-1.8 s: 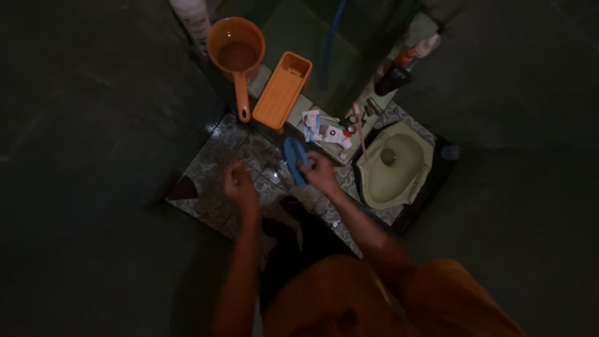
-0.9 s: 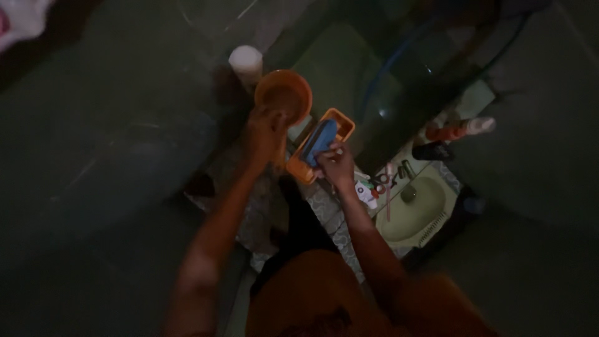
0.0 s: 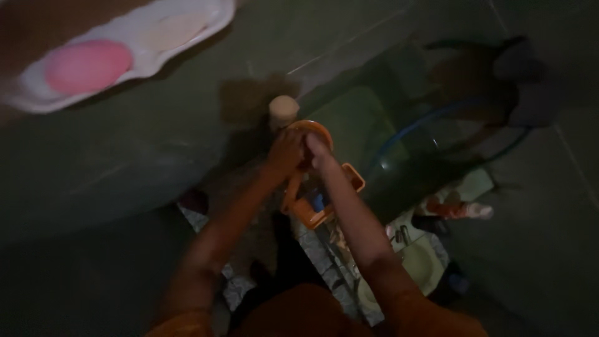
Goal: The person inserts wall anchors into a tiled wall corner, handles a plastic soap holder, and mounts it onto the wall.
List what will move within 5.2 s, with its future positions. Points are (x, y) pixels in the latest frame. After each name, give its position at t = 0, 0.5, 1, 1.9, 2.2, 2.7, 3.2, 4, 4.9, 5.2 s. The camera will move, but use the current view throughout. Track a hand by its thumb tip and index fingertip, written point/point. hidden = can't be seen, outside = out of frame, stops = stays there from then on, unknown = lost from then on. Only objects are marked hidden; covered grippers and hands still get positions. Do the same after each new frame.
left hand: (301, 149)/(303, 138) (192, 197)/(193, 192) outside/(8, 281) outside outside outside outside outside outside outside
right hand: (303, 133)/(298, 131) (284, 142)/(282, 138) (77, 237)/(75, 238) outside outside outside outside outside outside outside

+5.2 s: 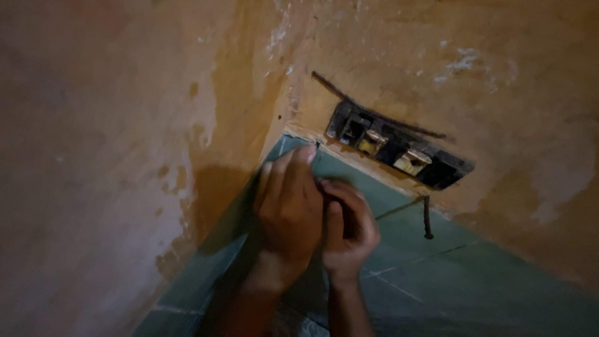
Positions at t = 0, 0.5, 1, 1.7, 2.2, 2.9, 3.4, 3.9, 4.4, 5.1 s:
left hand: (302, 161)/(307, 144) (313, 165)/(313, 139) (315, 166)/(313, 143) (313, 158)/(309, 145) (308, 164)/(312, 148) (319, 183)/(312, 149) (312, 174)/(312, 160) (309, 175)/(312, 158) (307, 176)/(317, 161) (311, 162)/(313, 146)
right hand: (334, 200)/(329, 188) (336, 200)/(329, 191) (336, 199)/(329, 192) (335, 201)/(329, 195) (334, 202)/(329, 194) (337, 204)/(331, 197) (333, 212)/(326, 206) (332, 213)/(328, 206) (336, 211)/(329, 204) (335, 203)/(327, 196)

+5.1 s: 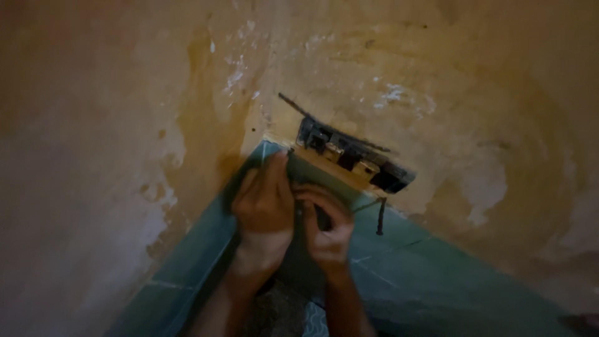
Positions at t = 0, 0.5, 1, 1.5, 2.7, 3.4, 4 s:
left hand: (280, 166)/(281, 152) (281, 170)/(281, 149) (289, 181)/(282, 154) (282, 168)/(277, 153) (287, 168)/(287, 154) (291, 192)/(286, 172) (293, 189)/(288, 179)
right hand: (308, 200)/(301, 194) (307, 200)/(307, 193) (312, 205)/(308, 197) (306, 202)/(303, 196) (303, 207)/(302, 199) (305, 215)/(304, 206) (310, 220)/(305, 215)

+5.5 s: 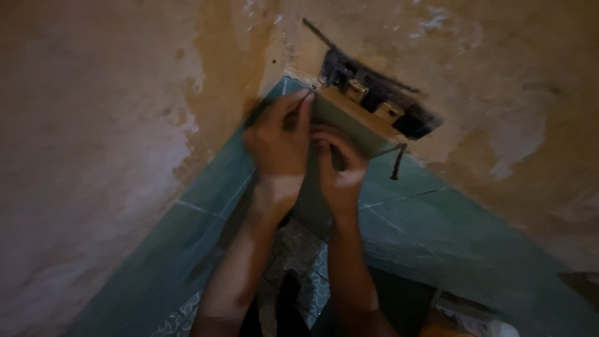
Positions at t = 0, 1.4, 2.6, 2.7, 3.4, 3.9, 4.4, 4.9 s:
left hand: (306, 99)/(300, 91) (296, 97)/(301, 85) (305, 91)/(307, 76) (304, 92)/(305, 76) (299, 107)/(293, 84) (281, 238)/(280, 216) outside/(337, 324) outside
right hand: (322, 140)/(316, 135) (326, 136)/(320, 128) (328, 128)/(322, 122) (328, 128)/(322, 120) (326, 146)/(318, 138) (340, 232)/(331, 227) outside/(352, 330) outside

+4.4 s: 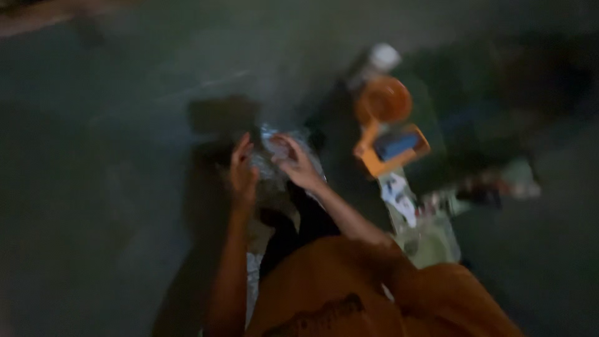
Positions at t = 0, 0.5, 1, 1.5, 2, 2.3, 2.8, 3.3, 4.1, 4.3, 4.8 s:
blue scrub brush: (397, 147) (397, 147) (421, 195) (492, 207) (474, 207) (472, 207) (412, 191) (407, 175) stops
orange plastic soap holder: (393, 150) (393, 150) (393, 150) (412, 183) (406, 175) (410, 183) (390, 183) (364, 156) (334, 152) (320, 157) (329, 152)
left hand: (255, 170)/(246, 140) (345, 201)/(342, 194) (402, 226)/(382, 200) (432, 217)/(433, 186) (417, 202)/(417, 169) (434, 211)/(428, 174) (423, 221)/(412, 177) (389, 199)/(376, 155) (370, 177)/(338, 147) (351, 186)/(325, 154) (361, 177)/(336, 147)
right hand: (276, 157)/(277, 137) (416, 202)/(423, 197) (423, 203)/(426, 183) (483, 206)/(484, 213) (475, 210)/(477, 210) (479, 209)/(480, 208) (410, 185)/(408, 190) (429, 184)/(449, 182) (397, 143)/(398, 139) (385, 132)/(389, 124) (355, 153)/(354, 142)

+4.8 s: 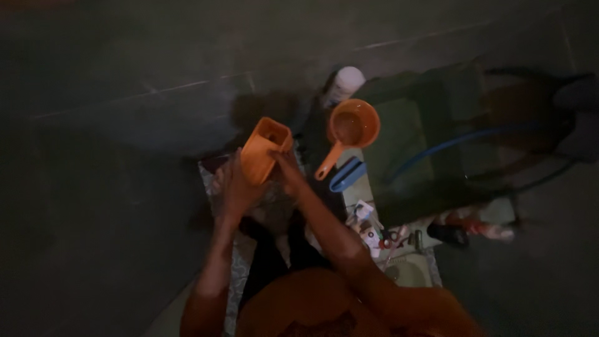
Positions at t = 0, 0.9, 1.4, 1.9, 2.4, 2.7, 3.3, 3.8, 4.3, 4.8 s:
orange plastic soap holder: (264, 152) (278, 151) (248, 159) (182, 187) (231, 176) (227, 186) (222, 169) (105, 187) (27, 186) (26, 181)
left hand: (270, 180)/(239, 147) (369, 123)/(364, 122) (189, 179)/(168, 175) (165, 238)/(126, 223) (164, 213)/(144, 195) (163, 199)/(147, 172) (135, 226)/(103, 213) (84, 303)/(2, 276) outside outside
right hand: (271, 154)/(275, 141) (290, 155)/(294, 145) (262, 156)/(268, 142) (196, 172)/(187, 162) (214, 139)/(185, 150) (197, 151)/(161, 175) (197, 144)/(163, 154) (142, 159)/(127, 151) (98, 205)/(109, 123) (92, 226)/(61, 145)

